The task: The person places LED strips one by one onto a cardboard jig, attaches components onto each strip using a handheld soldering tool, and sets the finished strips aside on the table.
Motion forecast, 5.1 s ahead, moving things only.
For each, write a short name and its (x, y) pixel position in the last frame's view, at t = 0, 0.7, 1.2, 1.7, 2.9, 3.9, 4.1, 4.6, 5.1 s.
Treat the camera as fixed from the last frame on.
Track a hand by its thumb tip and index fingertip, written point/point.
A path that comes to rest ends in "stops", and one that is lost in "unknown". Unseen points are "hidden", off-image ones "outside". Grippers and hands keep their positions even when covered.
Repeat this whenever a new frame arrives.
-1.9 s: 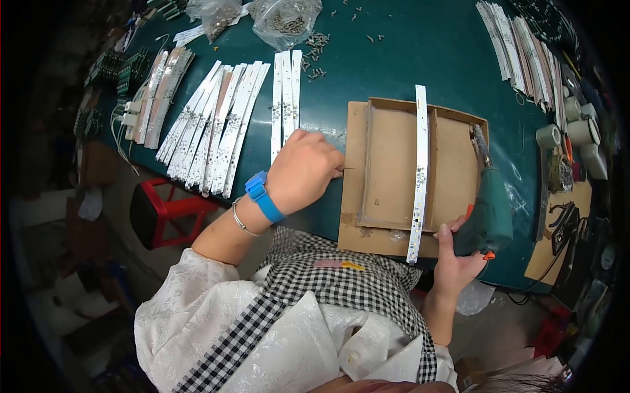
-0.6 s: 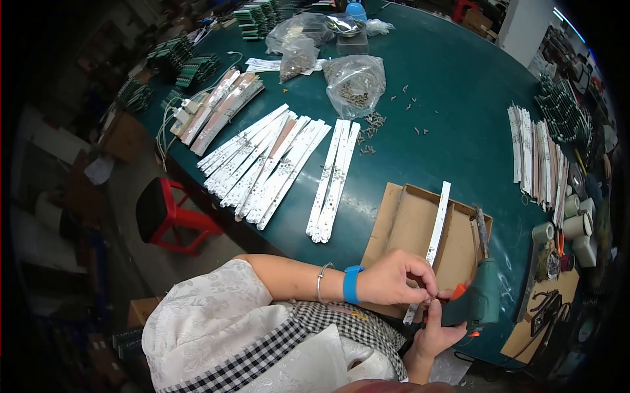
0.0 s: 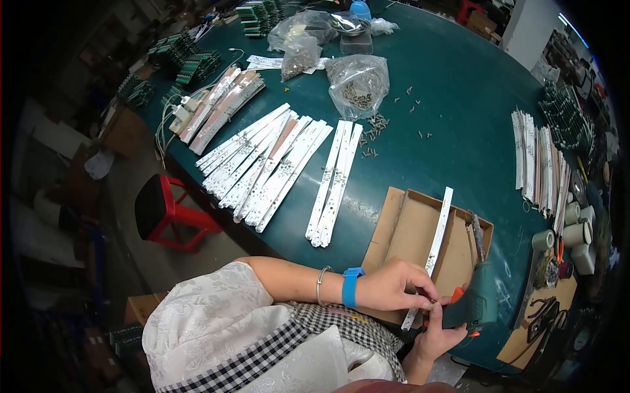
left hand: (427, 305)/(434, 299) (425, 303)/(430, 302) (427, 301)/(430, 300) (428, 303)/(432, 301) (420, 249)/(425, 248) (423, 253)/(428, 252) (426, 253)/(429, 252) (425, 253)/(427, 251) (421, 251)/(424, 249)
right hand: (437, 302)/(469, 289) (437, 302)/(467, 288) (438, 302)/(468, 285) (441, 301)/(470, 287) (434, 303)/(452, 293) (436, 300)/(460, 288) (435, 300)/(459, 289) (438, 302)/(468, 288) (428, 305)/(461, 279)

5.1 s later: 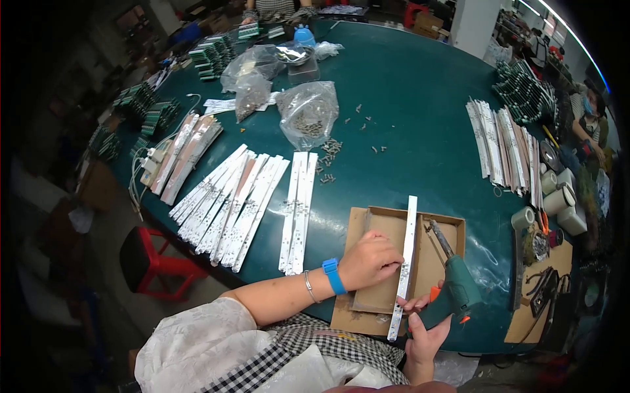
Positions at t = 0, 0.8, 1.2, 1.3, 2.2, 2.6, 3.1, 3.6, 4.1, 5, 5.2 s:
green soldering gun: (460, 282) (460, 285) (466, 284) (466, 286) (456, 290) (454, 289) (453, 289) (459, 321) (457, 322) (473, 322) (466, 322)
right hand: (412, 314)/(443, 283) (413, 314)/(446, 284) (414, 314)/(447, 284) (415, 315)/(448, 286) (407, 316)/(439, 286) (405, 315)/(437, 285) (407, 313)/(421, 299) (426, 346)/(447, 319) (430, 348)/(440, 330) (440, 351)/(454, 325) (434, 349)/(449, 324)

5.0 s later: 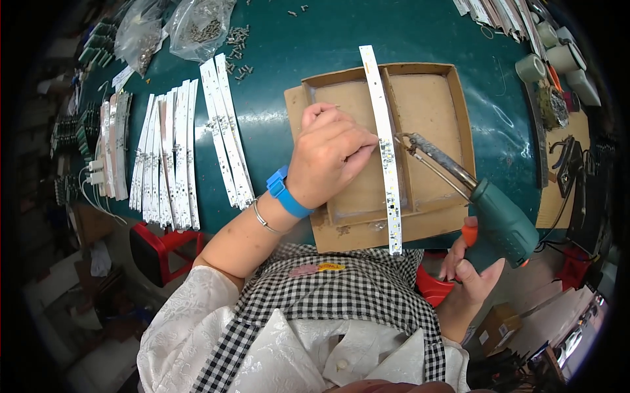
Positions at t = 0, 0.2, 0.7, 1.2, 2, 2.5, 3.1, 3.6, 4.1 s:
green soldering gun: (499, 213) (489, 213) (521, 206) (522, 198) (515, 185) (511, 171) (509, 160) (512, 170) (515, 164)
white LED strip: (387, 150) (387, 150) (385, 150) (303, 120) (189, 145) (197, 137) hidden hidden hidden
small bunch of white LED strips: (224, 129) (224, 129) (224, 129) (224, 129) (224, 129) (224, 129) (169, 143) (155, 160) hidden
left hand: (369, 146)/(372, 143) (369, 146)/(373, 142) (378, 238)/(399, 229) (337, 249)/(345, 236) (262, 171)/(212, 138) (219, 190)/(192, 158) (184, 192)/(162, 162) (166, 203)/(152, 175) (217, 166)/(183, 141)
right hand: (462, 263)/(474, 214) (454, 259)/(467, 214) (476, 254)/(491, 204) (483, 238)/(500, 195) (476, 228)/(492, 186) (477, 212)/(485, 183) (478, 203)/(483, 178) (478, 206)/(492, 171) (474, 204)/(484, 177)

